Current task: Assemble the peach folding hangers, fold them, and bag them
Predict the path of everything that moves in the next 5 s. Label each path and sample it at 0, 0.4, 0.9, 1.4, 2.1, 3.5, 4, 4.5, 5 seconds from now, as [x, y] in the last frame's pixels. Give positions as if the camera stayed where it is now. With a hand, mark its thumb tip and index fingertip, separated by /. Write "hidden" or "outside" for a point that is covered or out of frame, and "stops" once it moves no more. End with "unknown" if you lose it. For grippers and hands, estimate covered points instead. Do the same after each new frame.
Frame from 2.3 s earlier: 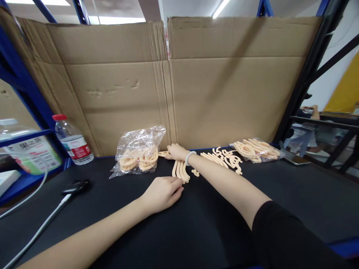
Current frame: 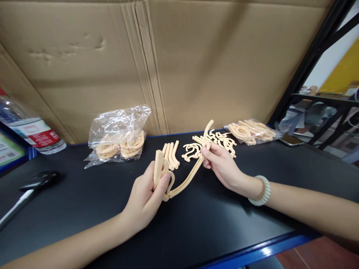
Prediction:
peach folding hanger: [171, 183] [179, 181] [180, 187] [177, 197] [174, 204] [164, 204] [156, 194] [172, 183] [176, 182]
peach hanger hook: [171, 179] hidden hidden hidden hidden hidden hidden [178, 185] [179, 181]
peach hanger end piece: [207, 134] [213, 162] [217, 180] [218, 210] [220, 235] [224, 124] hidden hidden hidden
left hand: [166, 174]/[166, 182] [179, 184]/[182, 178] [180, 181]/[184, 184] [180, 190]/[173, 201] [182, 194]/[171, 207] [177, 179]/[170, 195] [174, 169]/[176, 178] [171, 167]/[172, 162] [172, 163]/[179, 159]
right hand: [200, 148]/[206, 156] [189, 169]/[190, 169] [189, 181]/[189, 180] [190, 192]/[193, 198] [191, 212]/[202, 212] [231, 129]/[228, 121] [217, 143]/[214, 146] [192, 184]/[181, 178] [197, 187]/[179, 185]

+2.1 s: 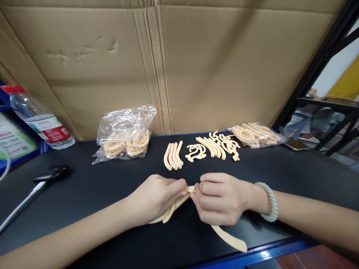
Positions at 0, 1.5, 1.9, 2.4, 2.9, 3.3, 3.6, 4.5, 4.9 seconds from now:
peach folding hanger: [179, 200] [169, 200] [162, 190] [177, 181] [180, 180] [180, 180] [178, 179] [171, 174] [171, 175]
peach hanger hook: hidden hidden hidden [183, 183] [184, 179] [184, 177] [185, 175] [178, 171] [179, 172]
peach hanger arm: hidden hidden hidden hidden hidden hidden [191, 158] [208, 156] [208, 153]
peach hanger end piece: [223, 233] [229, 126] hidden hidden hidden hidden hidden hidden hidden
left hand: [186, 192]/[176, 203] [182, 178]/[174, 192] [179, 167]/[180, 177] [176, 165]/[177, 160] [178, 161]/[184, 158] [185, 171]/[188, 174] [182, 167]/[185, 167] [174, 158]/[178, 164] [174, 157]/[178, 165]
right hand: [195, 209]/[206, 211] [235, 131]/[232, 123] [221, 144]/[218, 147] [196, 182]/[185, 176] [200, 186]/[184, 183] [197, 191]/[184, 185] [193, 193]/[191, 188] [195, 186]/[203, 194] [199, 171]/[202, 173]

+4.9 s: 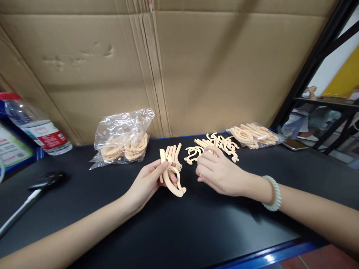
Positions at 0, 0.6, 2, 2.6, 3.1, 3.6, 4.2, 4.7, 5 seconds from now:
peach folding hanger: [169, 179] [170, 181] [176, 189] [169, 192] [168, 196] [178, 182] [179, 189] [178, 193] [172, 197]
peach hanger hook: [177, 176] [178, 177] [188, 185] [186, 195] [192, 216] [184, 208] [174, 221] [169, 224] [168, 218]
peach hanger arm: [206, 155] [214, 131] [199, 143] stops
peach hanger end piece: hidden hidden hidden hidden [200, 187] [210, 187] [215, 198] [215, 208] [199, 197]
left hand: [172, 161]/[176, 169] [172, 162]/[177, 169] [183, 170]/[181, 179] [182, 173]/[186, 174] [179, 176]/[180, 171] [174, 182]/[182, 174] [180, 187]/[180, 187] [177, 190]/[171, 199] [174, 186]/[171, 197]
right hand: [198, 175]/[201, 176] [210, 149]/[200, 148] [201, 185]/[189, 189] [194, 185]/[179, 176] [194, 172]/[187, 167] [193, 171]/[193, 177] [193, 185]/[194, 196] [194, 194]/[207, 201] [196, 196]/[206, 208]

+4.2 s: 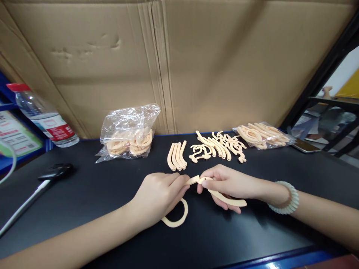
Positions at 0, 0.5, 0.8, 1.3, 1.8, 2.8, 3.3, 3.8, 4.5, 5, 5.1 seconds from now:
peach folding hanger: [185, 187] [184, 191] [178, 194] [169, 198] [172, 193] [182, 182] [186, 181] [181, 179] [166, 170] [166, 156] [166, 156]
peach hanger hook: [179, 218] [174, 221] [173, 215] [178, 205] [181, 196] [202, 172] [204, 167] [205, 170] [203, 179] [205, 170] [205, 167]
peach hanger end piece: [223, 198] [223, 209] [206, 196] [236, 126] [225, 136] hidden hidden hidden hidden hidden hidden
left hand: [187, 185]/[186, 184] [183, 188]/[177, 196] [181, 183]/[176, 194] [183, 174]/[184, 186] [185, 170]/[181, 179] [179, 170]/[181, 147] [189, 189]/[196, 183] [189, 188]/[187, 192] [182, 188]/[184, 198] [172, 171]/[174, 171] [171, 171]/[174, 169]
right hand: [200, 183]/[200, 194] [201, 193]/[214, 200] [204, 194]/[214, 207] [240, 130]/[226, 129] [235, 142]/[220, 143] [200, 186]/[200, 189] [204, 180]/[202, 187] [203, 185]/[205, 191] [199, 181]/[200, 188] [203, 168]/[203, 174] [205, 166]/[204, 171]

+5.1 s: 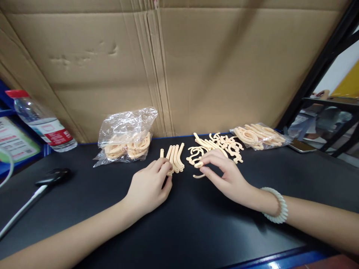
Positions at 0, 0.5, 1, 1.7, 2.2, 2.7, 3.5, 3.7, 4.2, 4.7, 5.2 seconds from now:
peach hanger hook: [202, 169] [199, 161] [197, 159] [197, 159] [197, 159] [197, 159] [197, 159] [197, 159] [197, 159] [197, 159] [195, 156]
left hand: [168, 174]/[171, 172] [170, 176]/[172, 176] [169, 177]/[172, 176] [169, 178]/[173, 175] [169, 177]/[173, 175] [170, 177]/[173, 175] [169, 178]/[172, 176] [169, 177]/[173, 175] [170, 177]/[174, 176] [170, 177]/[174, 176] [188, 200]/[189, 169]
right hand: [201, 168]/[200, 173] [209, 161]/[197, 160] [216, 148]/[208, 147] [221, 140]/[217, 142] [226, 145]/[223, 143] [217, 158]/[218, 160] [218, 151]/[215, 154] [219, 151]/[217, 155] [215, 156]/[216, 159] [213, 159]/[209, 157] [197, 186]/[190, 163]

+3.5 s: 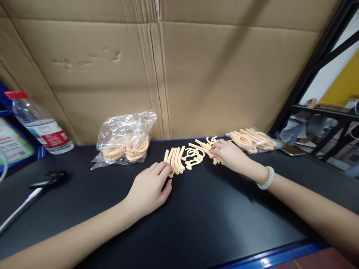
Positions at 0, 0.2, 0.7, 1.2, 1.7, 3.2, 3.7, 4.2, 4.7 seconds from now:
peach folding hanger: [166, 160] [167, 159] [166, 159] [167, 160] [166, 160] [160, 140] stops
peach hanger arm: [169, 159] [169, 159] [169, 159] [169, 159] [170, 158] [164, 140] stops
peach hanger arm: [173, 161] [173, 161] [173, 161] [173, 161] [174, 158] [167, 139] [164, 138] stops
peach hanger arm: [176, 160] [176, 160] [176, 160] [176, 160] [177, 157] [171, 139] [167, 137] stops
peach hanger arm: [179, 158] [179, 158] [179, 158] [179, 158] [181, 156] [174, 136] [170, 134] stops
peach hanger hook: [195, 161] [195, 161] [195, 161] [195, 161] [193, 158] [185, 142] [185, 142] [185, 142] [182, 148]
left hand: [168, 180]/[171, 178] [168, 179]/[172, 177] [169, 178]/[172, 178] [169, 179]/[172, 178] [186, 201]/[187, 171] [177, 166]/[182, 155] [177, 166]/[180, 154] stops
right hand: [214, 154]/[212, 157] [216, 154]/[214, 158] [212, 159]/[212, 162] [210, 161]/[206, 159] [194, 188]/[188, 165] [214, 140]/[211, 137] [197, 151]/[193, 151] [193, 145]/[190, 144] [181, 158]/[179, 155]

